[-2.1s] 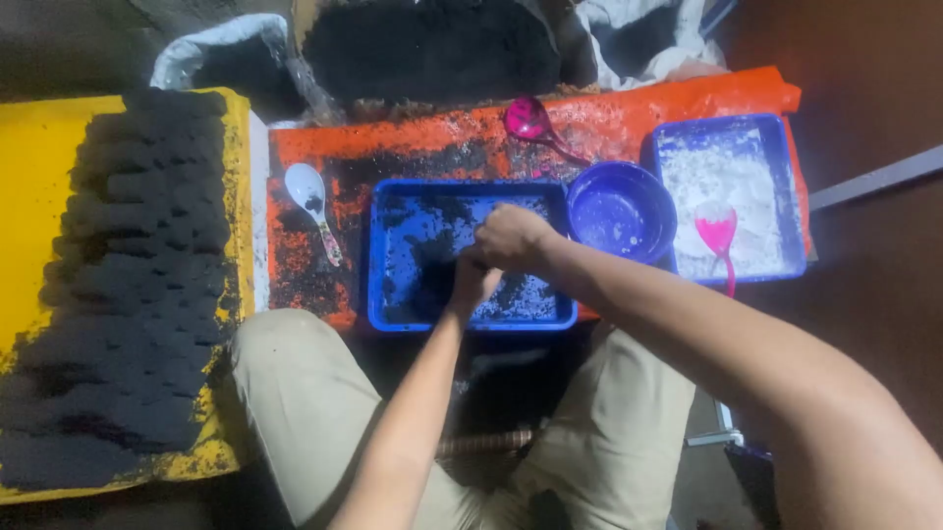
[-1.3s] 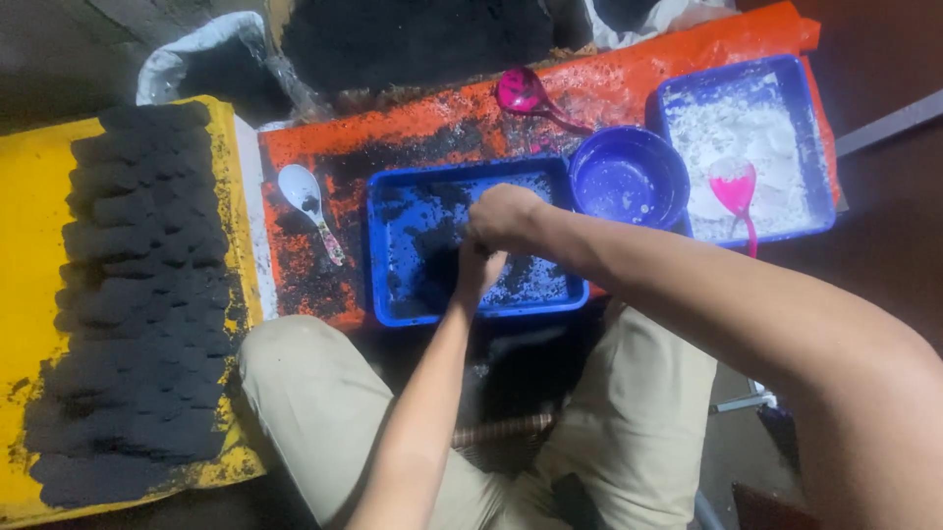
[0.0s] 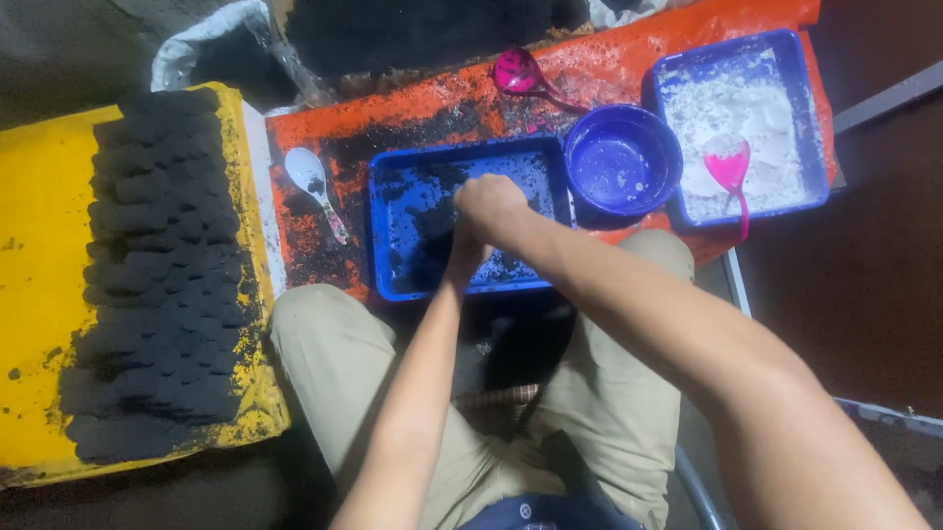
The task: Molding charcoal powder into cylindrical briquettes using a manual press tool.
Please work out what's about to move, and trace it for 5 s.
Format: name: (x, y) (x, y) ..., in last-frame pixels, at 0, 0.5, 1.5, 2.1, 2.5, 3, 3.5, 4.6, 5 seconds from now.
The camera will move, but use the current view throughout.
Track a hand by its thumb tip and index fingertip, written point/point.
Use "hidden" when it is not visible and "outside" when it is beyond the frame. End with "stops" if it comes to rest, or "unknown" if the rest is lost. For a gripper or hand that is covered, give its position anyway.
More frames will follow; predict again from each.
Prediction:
right hand: (480, 207)/(477, 212) (485, 220)/(484, 223) (478, 225)/(486, 213) (475, 234)/(476, 223) (489, 232)/(484, 231) (469, 225)/(478, 228) (473, 229)/(481, 227) (477, 225)/(482, 236) (480, 235)/(485, 224)

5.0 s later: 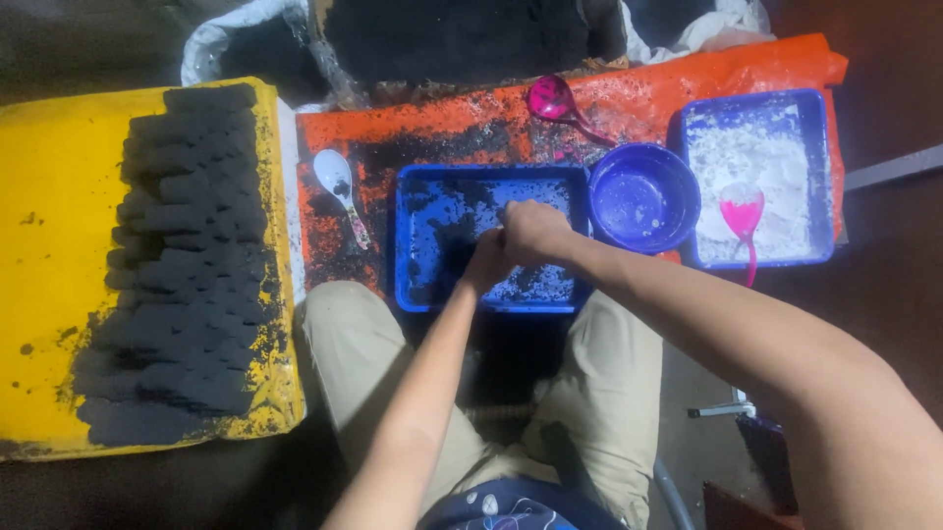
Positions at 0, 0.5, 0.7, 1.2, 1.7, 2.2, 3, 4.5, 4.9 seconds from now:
left hand: (513, 252)/(517, 257) (517, 250)/(515, 256) (522, 245)/(520, 251) (521, 244)/(516, 249) (519, 255)/(513, 260) (509, 234)/(509, 240) (511, 247)/(509, 254) stops

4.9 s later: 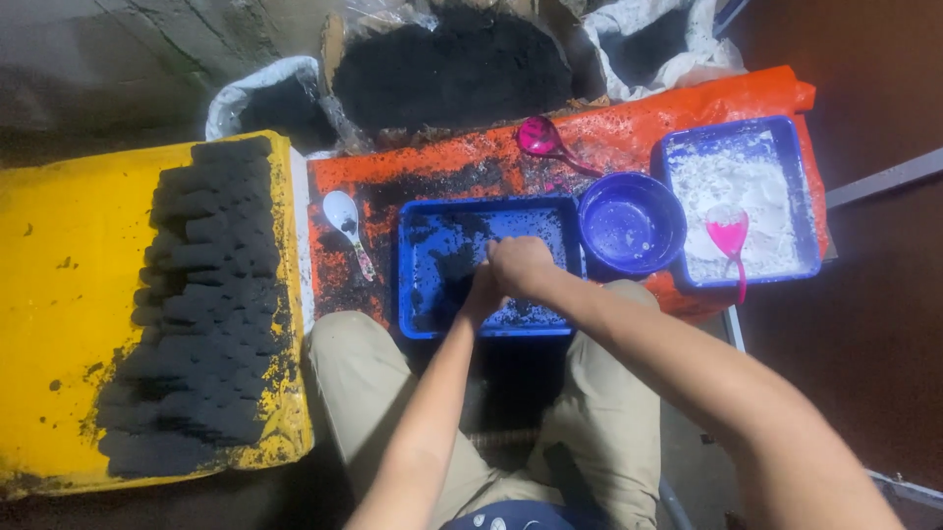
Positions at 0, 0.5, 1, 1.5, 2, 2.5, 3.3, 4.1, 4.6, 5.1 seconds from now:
metal cylindrical press tool with black handle: (491, 256) (491, 260) (491, 264) (495, 256) (518, 285) (497, 303) (495, 278) (501, 282) stops
left hand: (512, 282)/(506, 287) (510, 282)/(507, 284) (509, 283)/(507, 283) (511, 282)/(512, 280) (491, 288)/(488, 263) (479, 293)/(484, 296) (470, 266)/(479, 269) (483, 272)/(490, 273) stops
right hand: (501, 270)/(507, 272) (503, 271)/(501, 275) (505, 269)/(506, 269) (505, 255)/(508, 260) (531, 303)/(530, 277) (539, 326)/(527, 293) (526, 291)/(521, 265) (519, 294)/(512, 267) (512, 302)/(514, 287) (514, 291)/(512, 273)

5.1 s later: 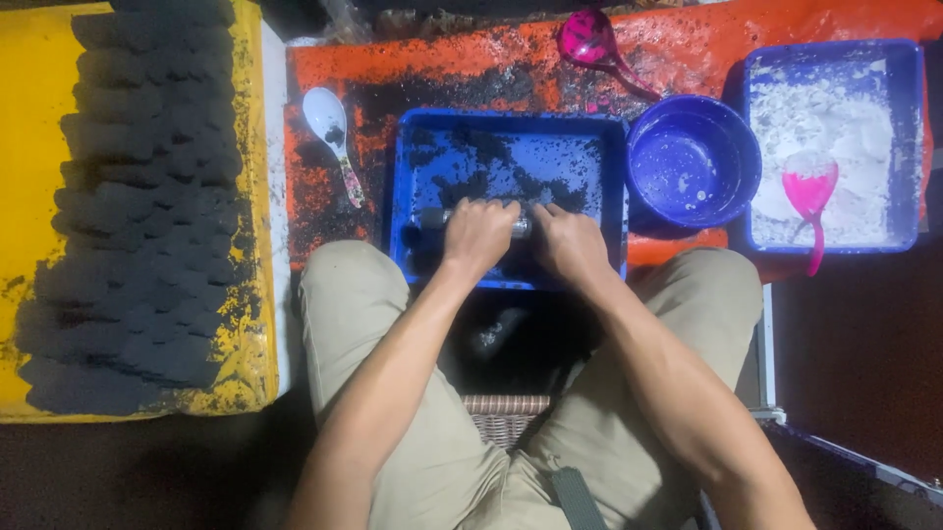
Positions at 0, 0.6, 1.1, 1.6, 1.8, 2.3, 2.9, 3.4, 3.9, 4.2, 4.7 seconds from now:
cylindrical charcoal briquette: (430, 218) (435, 219) (439, 217) (445, 214) (447, 212) (454, 209) stops
left hand: (500, 211)/(509, 215) (502, 213)/(510, 217) (504, 214)/(513, 218) (504, 215)/(516, 211) (485, 243)/(506, 187) (456, 230)/(460, 187) stops
right hand: (538, 236)/(537, 214) (541, 252)/(542, 228) (544, 255)/(545, 238) (545, 247)/(529, 211) (560, 240)/(543, 210) (555, 237)/(544, 198) (560, 236)/(547, 201) (559, 232)/(548, 202) (563, 235)/(553, 196) (564, 234)/(556, 193) (558, 235)/(550, 201)

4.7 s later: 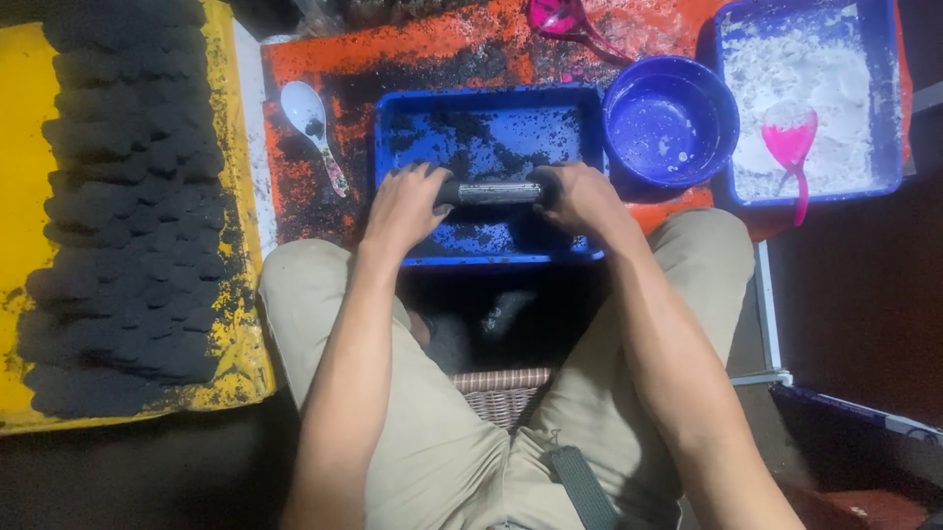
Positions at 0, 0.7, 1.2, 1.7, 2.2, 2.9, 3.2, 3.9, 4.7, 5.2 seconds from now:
metal cylindrical press tool with black handle: (510, 193) (515, 176) (523, 165) stops
cylindrical charcoal briquette: (443, 190) (446, 186) (472, 196) (473, 200) (471, 200) (456, 199) (425, 214) (376, 207) outside outside
left hand: (443, 209)/(445, 175) (443, 207)/(442, 177) (471, 215)/(470, 183) (473, 217)/(468, 188) (468, 219)/(451, 175) (467, 212)/(440, 186) (442, 219)/(415, 194) (405, 213)/(378, 194) outside outside
right hand: (543, 213)/(533, 181) (552, 203)/(545, 163) (485, 196)/(483, 184) (478, 204)/(480, 192) (471, 208)/(466, 195) (485, 203)/(492, 189) (522, 203)/(521, 188) (526, 212)/(528, 196) (512, 233)/(510, 217) (500, 234)/(497, 219)

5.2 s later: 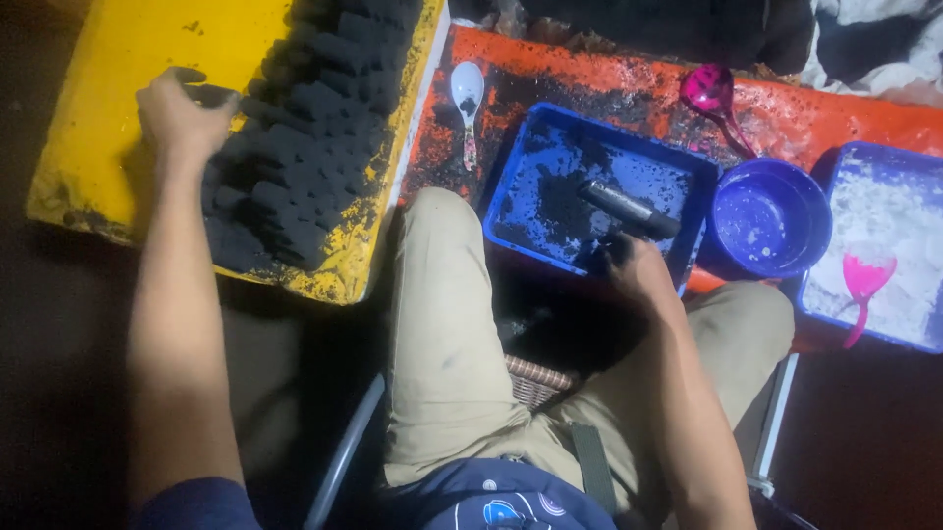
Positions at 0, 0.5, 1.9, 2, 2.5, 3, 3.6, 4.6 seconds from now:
metal cylindrical press tool with black handle: (628, 209) (628, 209) (629, 214) (626, 210) (640, 228) (584, 223) (552, 214) (583, 184)
cylindrical charcoal briquette: (209, 97) (223, 137) hidden hidden hidden hidden hidden hidden
blue rectangular tray with charcoal powder: (600, 202) (600, 202) (600, 202) (600, 202) (592, 221) (599, 217) (601, 216) (607, 217)
left hand: (230, 102)/(202, 82) (239, 139)/(209, 117) (373, 118)/(371, 105) (471, 181)/(470, 165) (514, 221)/(506, 194) (506, 216)/(504, 198) (507, 212)/(512, 200) (512, 210)/(516, 207)
right hand: (605, 254)/(604, 242) (604, 257)/(600, 246) (647, 255)/(667, 223) (636, 253)/(661, 213) (652, 265)/(668, 247) (594, 272)/(608, 246) (586, 233)/(578, 210) (609, 216)/(604, 191)

